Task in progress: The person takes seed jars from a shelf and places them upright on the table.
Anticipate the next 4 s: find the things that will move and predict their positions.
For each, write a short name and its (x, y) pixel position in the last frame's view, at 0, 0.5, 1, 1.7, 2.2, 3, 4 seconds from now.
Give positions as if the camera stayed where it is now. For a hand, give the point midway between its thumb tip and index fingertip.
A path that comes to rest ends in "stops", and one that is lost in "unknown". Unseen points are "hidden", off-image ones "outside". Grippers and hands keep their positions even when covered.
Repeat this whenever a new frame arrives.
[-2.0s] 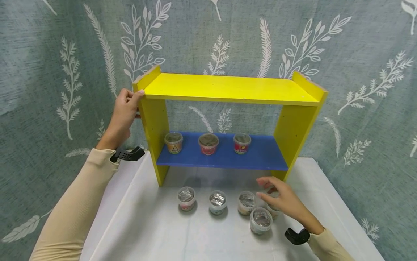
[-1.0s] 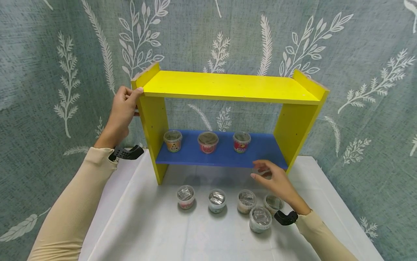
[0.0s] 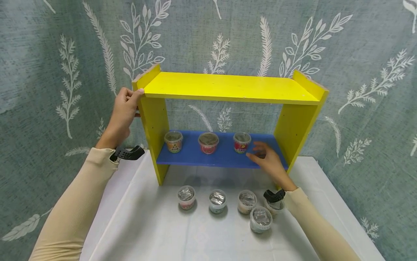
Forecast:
small seed jar with red label: (242, 142) (242, 142) (242, 142) (242, 142) (242, 144) (243, 150) (245, 161)
right hand: (244, 148) (243, 142) (240, 140) (237, 137) (237, 138) (239, 145) (240, 157)

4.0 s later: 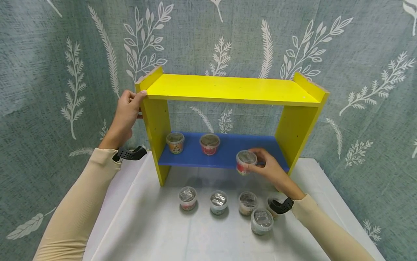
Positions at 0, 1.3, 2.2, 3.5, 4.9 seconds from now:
small seed jar with red label: (246, 162) (247, 180) (242, 198) (235, 217) (234, 222)
right hand: (241, 158) (241, 177) (238, 194) (228, 214) (227, 219)

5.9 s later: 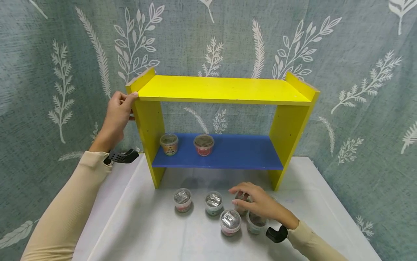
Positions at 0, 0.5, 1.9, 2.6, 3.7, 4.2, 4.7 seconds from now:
right hand: (226, 196) (223, 183) (208, 153) (203, 144) (199, 140) stops

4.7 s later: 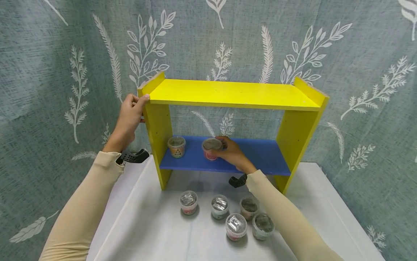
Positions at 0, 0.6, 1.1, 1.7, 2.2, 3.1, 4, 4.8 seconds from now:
wide seed jar with pink label: (212, 149) (216, 153) (218, 159) (221, 164) (221, 170) (220, 186) (216, 200) (214, 217)
right hand: (208, 144) (212, 149) (213, 155) (216, 161) (215, 166) (215, 181) (210, 194) (208, 212)

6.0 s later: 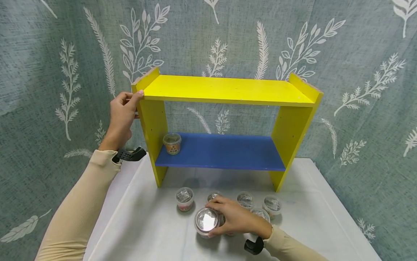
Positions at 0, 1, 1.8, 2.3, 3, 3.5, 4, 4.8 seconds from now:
right hand: (200, 220) (203, 220) (198, 200) (191, 185) (180, 167) (176, 155) (173, 148) (170, 142)

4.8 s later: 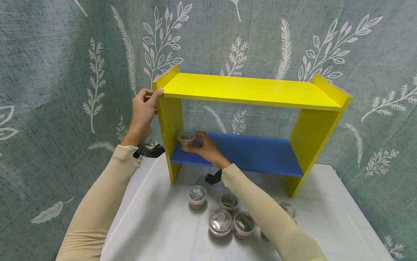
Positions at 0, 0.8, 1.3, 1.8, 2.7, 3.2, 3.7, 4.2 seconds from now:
small seed jar with orange label: (187, 141) (187, 140) (186, 141) (191, 142) (199, 151) (200, 156) (199, 166) (196, 181)
right hand: (186, 139) (182, 136) (181, 136) (185, 136) (194, 145) (195, 151) (194, 160) (190, 174)

